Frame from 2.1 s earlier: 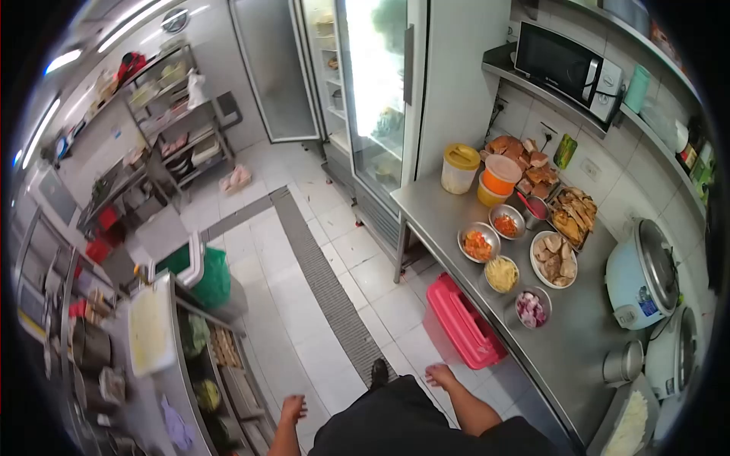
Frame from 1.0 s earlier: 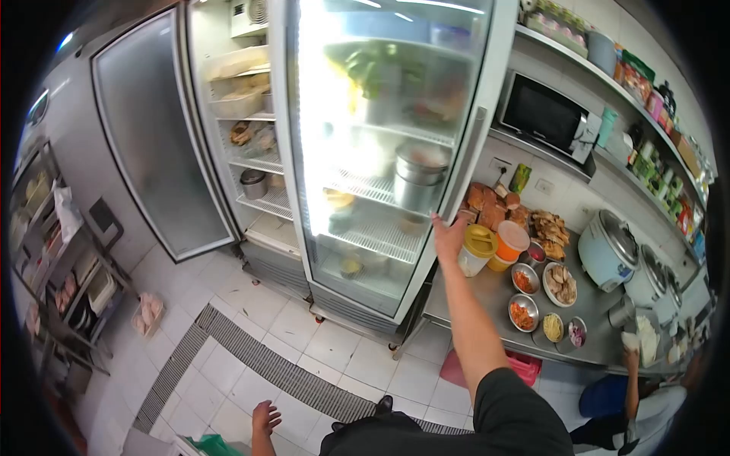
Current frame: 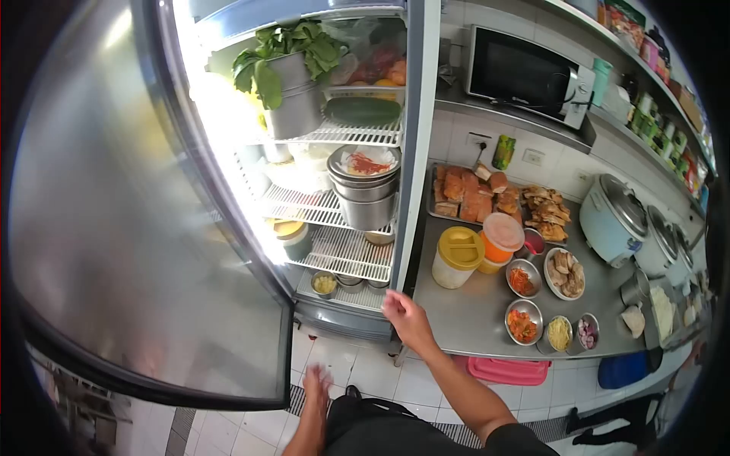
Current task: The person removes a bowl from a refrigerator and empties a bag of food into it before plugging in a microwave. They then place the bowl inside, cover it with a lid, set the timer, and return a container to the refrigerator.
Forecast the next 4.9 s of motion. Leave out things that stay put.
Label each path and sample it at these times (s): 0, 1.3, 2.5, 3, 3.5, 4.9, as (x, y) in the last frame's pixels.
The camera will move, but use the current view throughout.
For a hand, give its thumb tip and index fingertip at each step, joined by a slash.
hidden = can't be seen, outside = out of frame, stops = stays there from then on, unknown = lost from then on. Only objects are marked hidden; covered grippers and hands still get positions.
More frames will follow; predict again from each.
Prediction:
glass refrigerator door: (143, 239) hidden hidden hidden (513, 301) (513, 301)
stack of steel bowls topped with red and yellow garnish: (364, 185) (533, 373) (625, 282) stops
left hand: (306, 365)/(314, 365) (494, 357)/(502, 348) (503, 350)/(494, 356) unknown
right hand: (384, 308)/(388, 295) (509, 396)/(534, 387) (606, 330)/(612, 329) unknown

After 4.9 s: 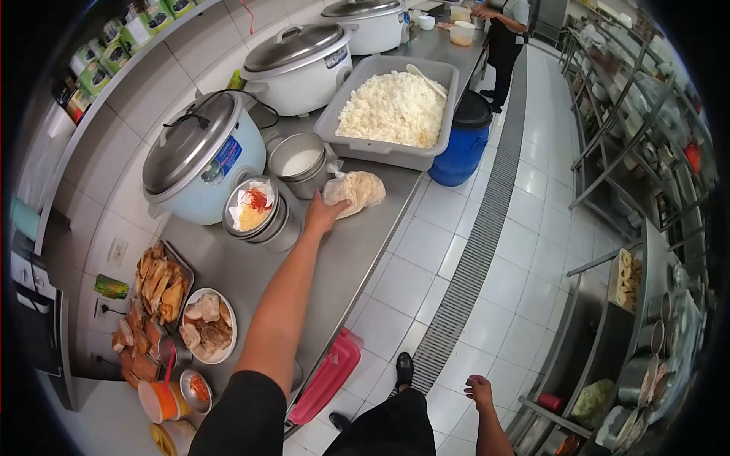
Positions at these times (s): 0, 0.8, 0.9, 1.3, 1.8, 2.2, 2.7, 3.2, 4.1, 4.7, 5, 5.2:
clear plastic bag of food: (355, 192) (327, 225) (325, 235) (327, 237) (325, 239) (330, 265) (314, 284) (314, 279) stops
left hand: (347, 204)/(313, 191) (315, 249)/(320, 230) (316, 273)/(324, 256) (340, 274)/(334, 248) (332, 262)/(306, 244) (316, 275)/(321, 265) (301, 298)/(290, 275) (315, 305)/(309, 292) (307, 292)/(307, 289) (310, 295)/(310, 292) (313, 300)/(312, 295) (315, 302)/(314, 298)
right hand: (468, 380)/(468, 379) (450, 361)/(449, 359) (449, 362)/(448, 360) (456, 370)/(455, 368) (451, 348)/(449, 347) (375, 286)/(369, 279) (337, 288)/(341, 262) (329, 294)/(325, 271) (328, 277)/(325, 268) (325, 294)/(318, 287) (327, 297)/(322, 293) (330, 297)/(325, 292)

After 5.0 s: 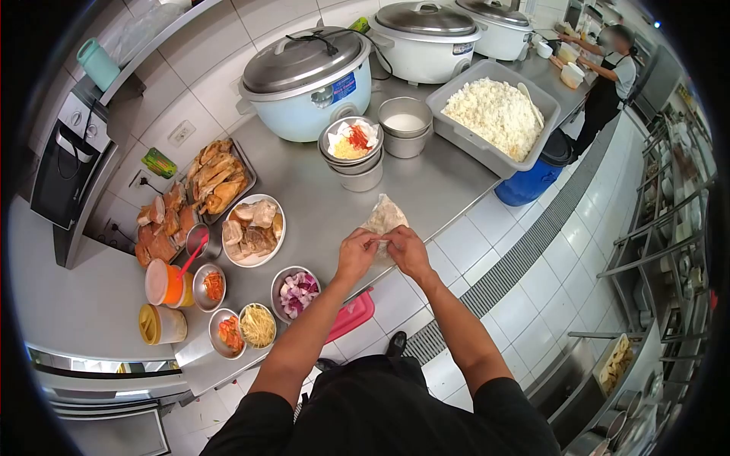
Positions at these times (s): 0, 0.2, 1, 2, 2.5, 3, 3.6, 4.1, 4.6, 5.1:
left hand: (377, 242)/(378, 238) (377, 245)/(377, 241) (378, 245)/(379, 242) (390, 239)/(383, 222) (458, 304)/(461, 294) (527, 239)/(520, 241) (612, 179)/(608, 179) (609, 165)/(607, 165) (651, 145)/(650, 146) (652, 146)/(651, 147)
right hand: (390, 245)/(387, 240) (390, 247)/(387, 241) (387, 249)/(384, 241) (450, 439)/(448, 439) (568, 339)/(565, 344) (605, 313)/(603, 315) (630, 260)/(628, 261) (654, 207)/(653, 209) (664, 184)/(663, 185) (674, 153)/(674, 154)

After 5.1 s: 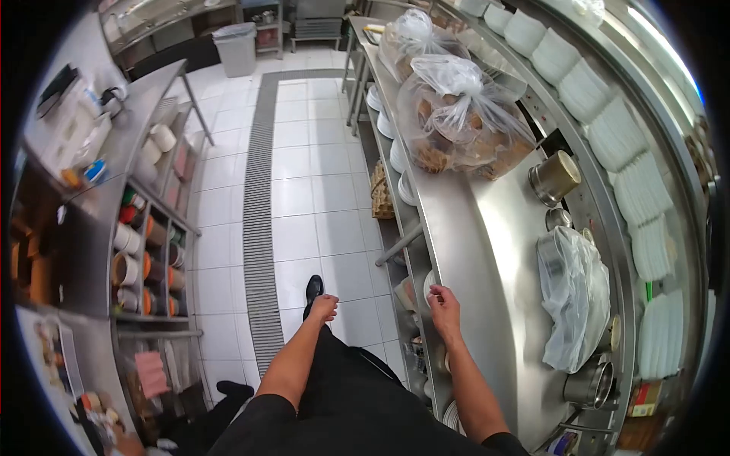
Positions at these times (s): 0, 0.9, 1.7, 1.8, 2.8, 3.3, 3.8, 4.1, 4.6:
empty white bowl: hidden hidden (360, 272) (380, 307) outside outside outside hidden hidden
left hand: (338, 298)/(337, 300) (398, 184)/(397, 178) (351, 258)/(363, 255) (370, 298)/(385, 299) outside outside unknown
right hand: (430, 297)/(432, 288) (419, 219)/(436, 207) (393, 335)/(400, 335) (378, 393)/(382, 395) outside outside outside unknown

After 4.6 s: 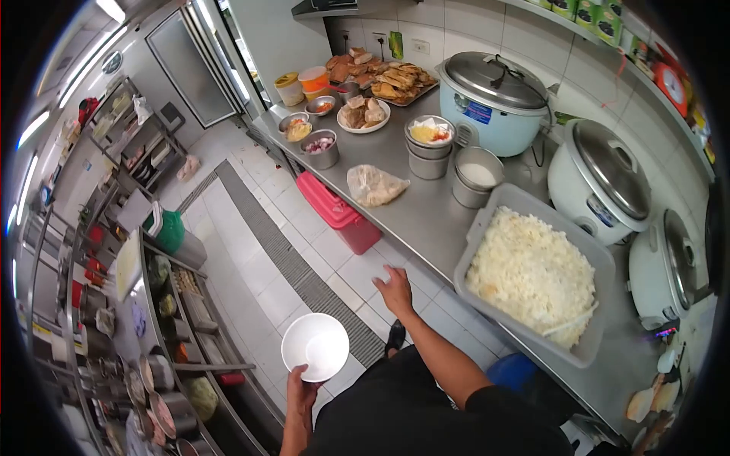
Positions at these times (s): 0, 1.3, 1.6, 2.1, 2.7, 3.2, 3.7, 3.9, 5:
clear plastic bag of food: (375, 185) (409, 205) (419, 205) (416, 212) (411, 210) (415, 211) (409, 212) stops
empty white bowl: (315, 347) (369, 165) stops
left hand: (305, 367)/(307, 355) (358, 156)/(362, 146) (415, 190)/(421, 184) (417, 195)/(420, 195) stops
right hand: (375, 281)/(386, 266) (423, 193)/(423, 204) (427, 199)/(432, 200) (426, 202)/(427, 202) (417, 203)/(421, 205) (423, 199)/(423, 202) (420, 202)/(420, 202) (418, 202)/(420, 202) (419, 199)/(423, 196)

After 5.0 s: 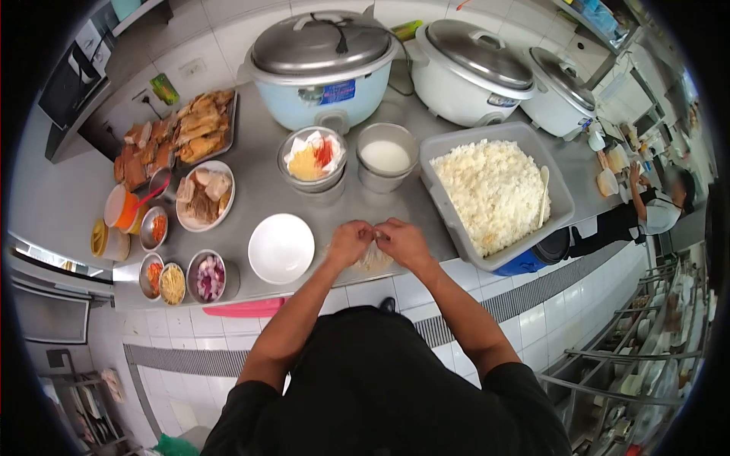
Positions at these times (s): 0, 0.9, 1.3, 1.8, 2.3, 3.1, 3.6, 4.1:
clear plastic bag of food: (372, 252) (374, 253) (372, 254) (370, 245) (382, 240) (376, 239) (383, 245) (382, 241)
left hand: (372, 233)/(370, 232) (370, 236)/(370, 234) (372, 238)/(371, 233) (365, 218)/(365, 218) (377, 229)/(375, 226) (371, 221)/(371, 222) (382, 226)/(383, 219) (370, 215)/(370, 218)
right hand: (381, 236)/(380, 229) (387, 235)/(387, 228) (386, 238)/(387, 237) (379, 220)/(378, 217) (400, 232)/(398, 226) (388, 232)/(390, 228) (390, 233)/(391, 231) (395, 229)/(393, 224)

